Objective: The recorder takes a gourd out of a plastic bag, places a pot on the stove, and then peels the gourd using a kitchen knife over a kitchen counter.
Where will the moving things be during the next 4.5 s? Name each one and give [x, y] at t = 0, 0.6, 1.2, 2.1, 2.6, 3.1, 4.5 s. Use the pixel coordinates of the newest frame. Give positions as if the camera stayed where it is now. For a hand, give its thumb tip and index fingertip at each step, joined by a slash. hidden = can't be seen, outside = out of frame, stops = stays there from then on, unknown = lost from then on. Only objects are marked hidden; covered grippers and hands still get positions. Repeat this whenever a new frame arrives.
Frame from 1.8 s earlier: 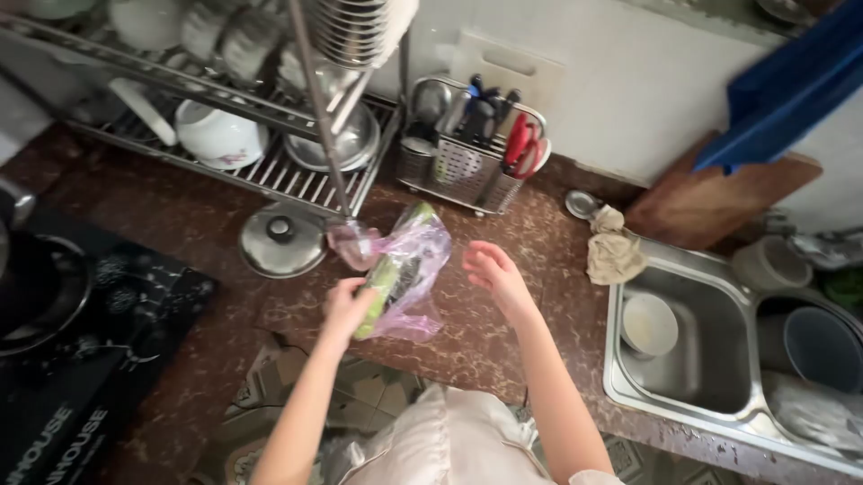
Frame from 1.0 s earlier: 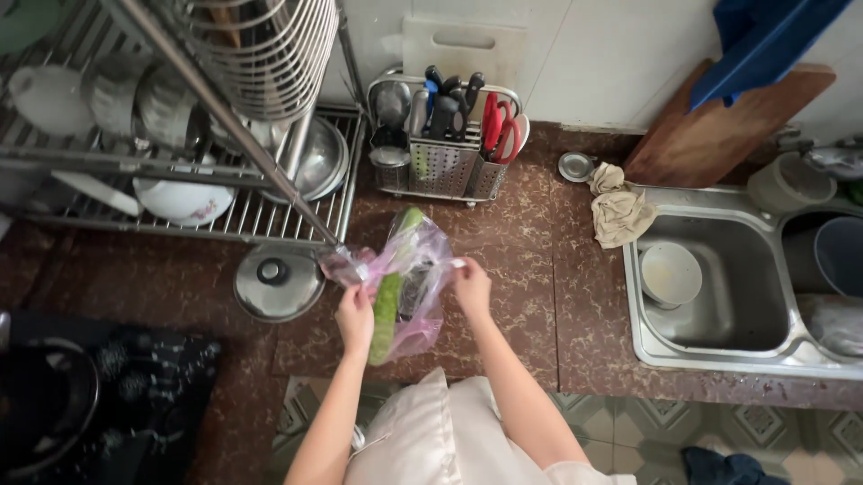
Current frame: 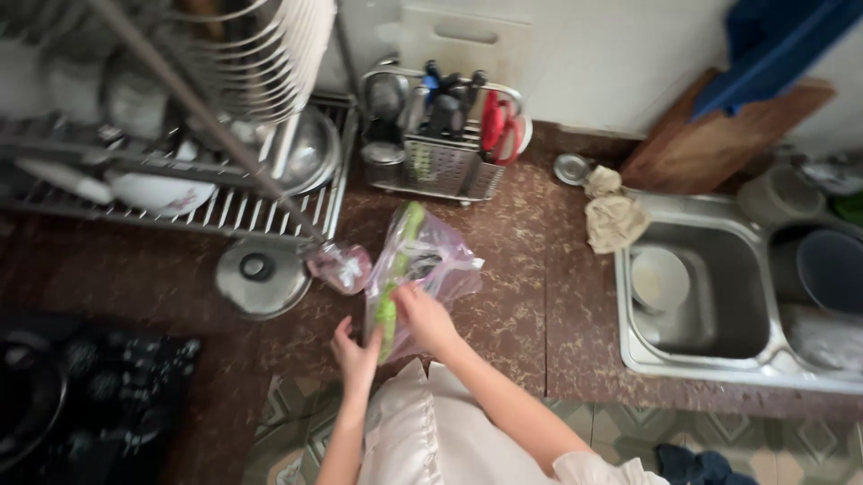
long green gourd: [398, 276] [397, 277] [394, 285] [456, 240] [599, 260] [559, 267] [500, 281]
pink plastic bag: [423, 279] [418, 281] [407, 284] [415, 281] [399, 280] [436, 287] [436, 287]
left hand: [379, 329]/[346, 317] [377, 377]/[380, 358] [370, 386]/[372, 375] [383, 340]/[389, 328] [368, 353]/[373, 324] [479, 316]/[460, 285] [523, 280]/[492, 266]
right hand: [402, 309]/[393, 296] [388, 334]/[370, 330] [384, 341]/[361, 335] [451, 278]/[471, 218] [727, 300]/[697, 269] [666, 304]/[632, 295] [617, 274]/[602, 257]

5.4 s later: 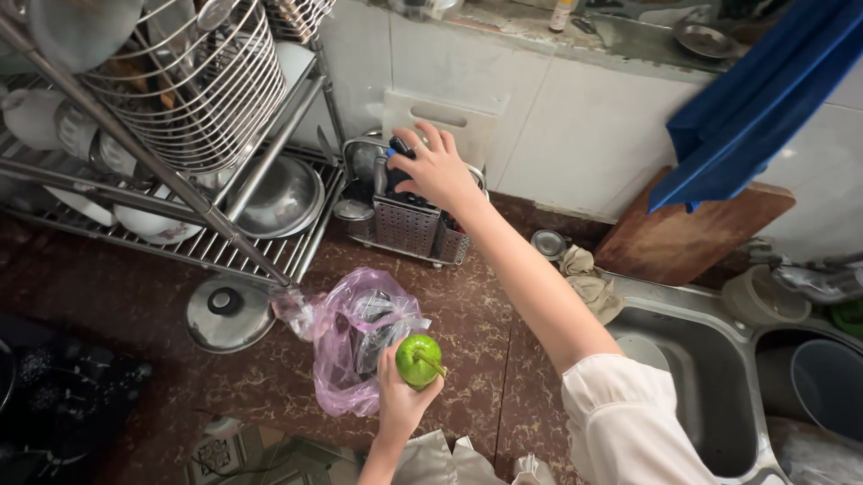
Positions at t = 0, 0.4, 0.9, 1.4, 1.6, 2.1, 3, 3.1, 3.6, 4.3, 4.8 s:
long green gourd: [419, 361] [420, 364] [428, 358] [469, 367] [513, 379] [465, 413] stops
black-handled kitchen knife: hidden hidden [565, 106] [680, 422] [693, 449] [582, 455] [550, 446] [552, 450] [551, 428] [550, 428] [552, 454]
left hand: [440, 375]/[408, 340] [441, 378]/[413, 344] [451, 373]/[415, 338] [483, 390]/[460, 351] [516, 406]/[499, 363] [507, 421]/[502, 374] [535, 433]/[522, 394] [536, 434]/[524, 395] [534, 441]/[526, 402] [539, 434]/[526, 397] [538, 434]/[525, 398]
right hand: [399, 193]/[390, 168] [397, 187]/[401, 159] [707, 115]/[714, 84] [628, 483]/[631, 454] outside/[654, 481] outside/[596, 483] outside outside [553, 484]/outside [552, 483]/outside outside

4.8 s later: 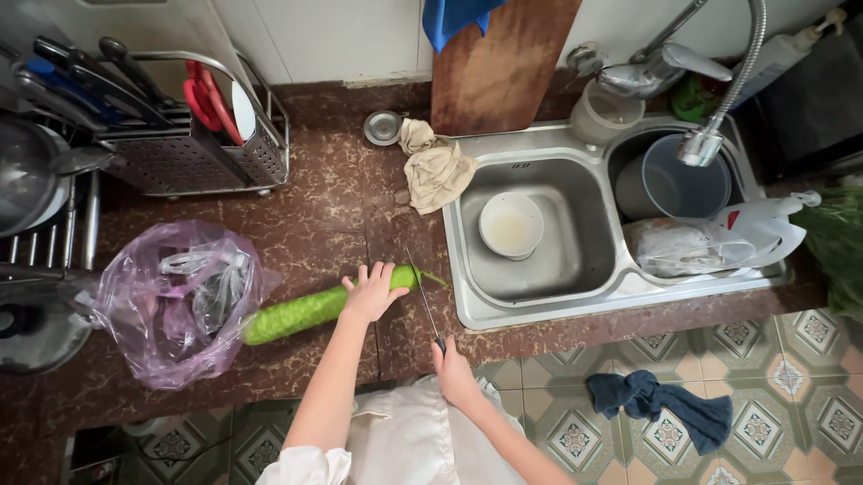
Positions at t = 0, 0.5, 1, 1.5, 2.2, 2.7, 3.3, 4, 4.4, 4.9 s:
long green gourd: [328, 304] [328, 305] [322, 291] [307, 279] [337, 301] [331, 297] [320, 284] [327, 295] stops
black-handled kitchen knife: [426, 303] [418, 286] [406, 278] [417, 267] [483, 288] [465, 301] [431, 294] [436, 316] [437, 319] [425, 294]
left hand: [408, 291]/[392, 265] [406, 303]/[391, 260] [387, 289]/[375, 248] [364, 276]/[347, 233] [250, 328]/[277, 313] [268, 305]/[281, 325] [392, 277]/[365, 237] [399, 293]/[383, 258] stops
right hand: [434, 349]/[442, 350] [425, 324]/[433, 325] [424, 329]/[435, 329] [420, 300]/[430, 300] [491, 340]/[487, 349] [474, 354]/[474, 363] [447, 340]/[456, 342] [451, 361]/[460, 361] [451, 362]/[462, 364] [437, 334]/[447, 337]

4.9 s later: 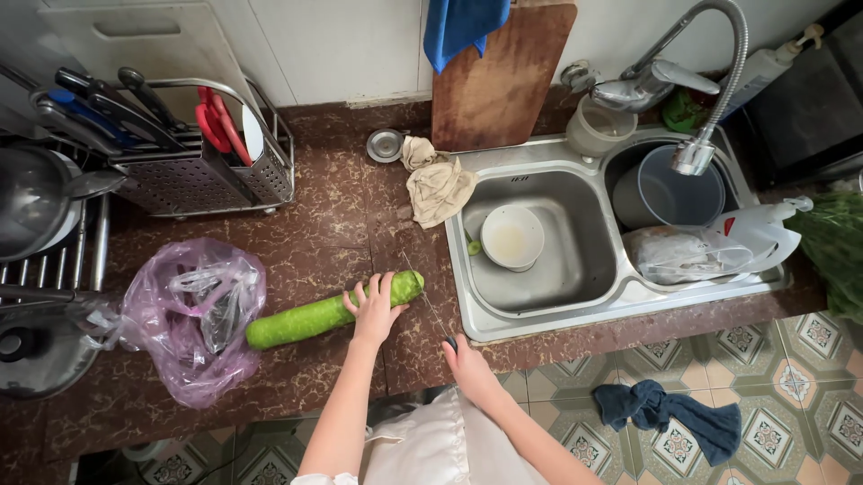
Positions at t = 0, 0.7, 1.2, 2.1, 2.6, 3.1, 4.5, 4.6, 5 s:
long green gourd: [334, 313] [333, 314] [341, 317] [346, 312] [347, 300] [339, 282] [343, 258] stops
black-handled kitchen knife: [431, 306] [423, 282] [495, 302] [486, 307] [396, 301] [364, 300] [308, 333] [309, 330] [318, 324]
left hand: [406, 307]/[391, 273] [406, 310]/[389, 275] [364, 333]/[340, 280] [343, 297]/[368, 315] [343, 295]/[366, 306] [330, 280]/[360, 285] [332, 253]/[366, 268] [332, 254]/[365, 267] [328, 262]/[363, 267]
right hand: [446, 345]/[456, 348] [433, 315]/[442, 319] [505, 357]/[515, 352] [473, 367]/[514, 333] [427, 377]/[435, 319] [412, 363]/[414, 305] [366, 373]/[364, 320] [365, 370]/[364, 320] [374, 368]/[376, 310]

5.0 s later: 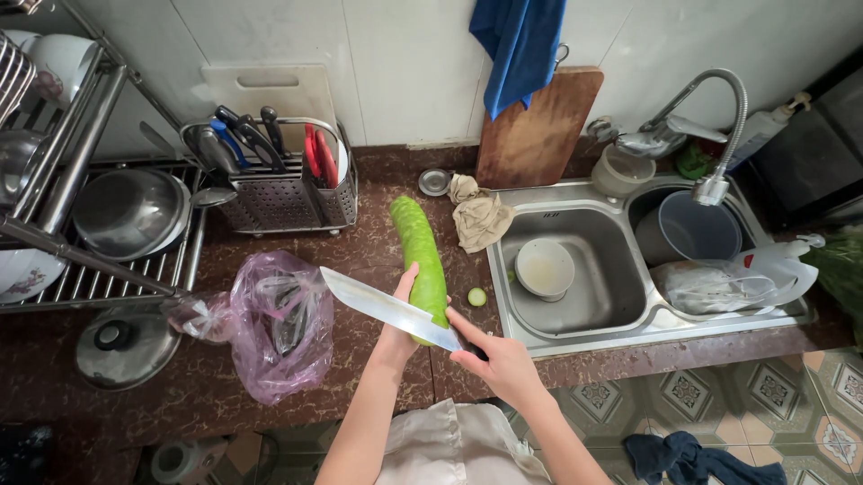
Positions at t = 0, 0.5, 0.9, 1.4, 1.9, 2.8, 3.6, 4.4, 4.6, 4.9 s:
long green gourd: [423, 265] [428, 264] [425, 258] [427, 265] [411, 272] [416, 302] [418, 303] [418, 308] stops
black-handled kitchen knife: [403, 317] [401, 313] [395, 318] [393, 311] [470, 285] [394, 341] [389, 338] [395, 330] stops
left hand: [411, 266]/[436, 275] [411, 270]/[437, 276] [409, 274]/[433, 277] [410, 277]/[437, 289] [388, 277]/[425, 285] [400, 305]/[424, 310] [402, 300]/[424, 305] [400, 309]/[425, 315] stops
right hand: [451, 358]/[453, 307] [457, 359]/[450, 310] [449, 365]/[445, 320] [450, 364]/[443, 322] [489, 294]/[461, 298] [440, 382]/[435, 335] [436, 374]/[432, 331] [442, 362]/[431, 336] stops

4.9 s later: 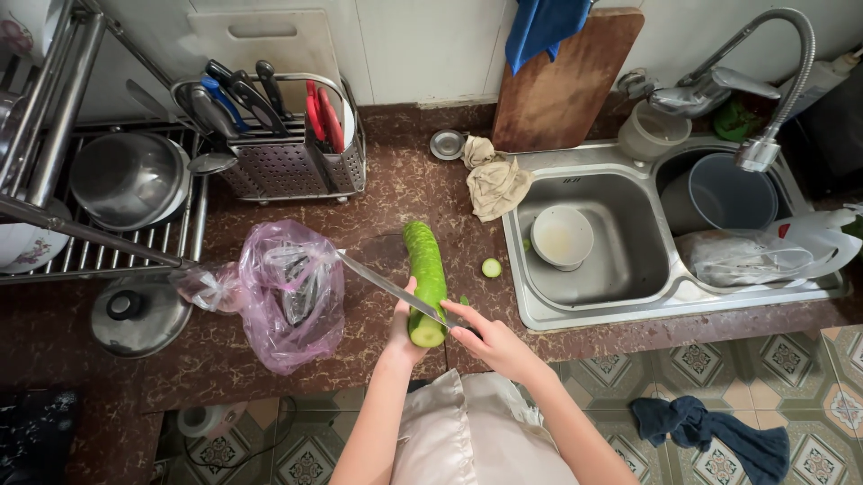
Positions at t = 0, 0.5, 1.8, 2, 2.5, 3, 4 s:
black-handled kitchen knife: [409, 299] [405, 297] [405, 283] [404, 281] [452, 246] [393, 316] [390, 302]
left hand: [408, 279]/[434, 287] [407, 282]/[431, 288] [402, 284]/[431, 291] [406, 286]/[431, 293] [394, 285]/[420, 290] [389, 269]/[415, 273] [399, 271]/[423, 275]
right hand: [454, 332]/[443, 304] [452, 332]/[440, 301] [446, 315]/[442, 285] [445, 312]/[442, 286] [470, 285]/[465, 262] [446, 342]/[441, 295] [438, 336]/[433, 298]

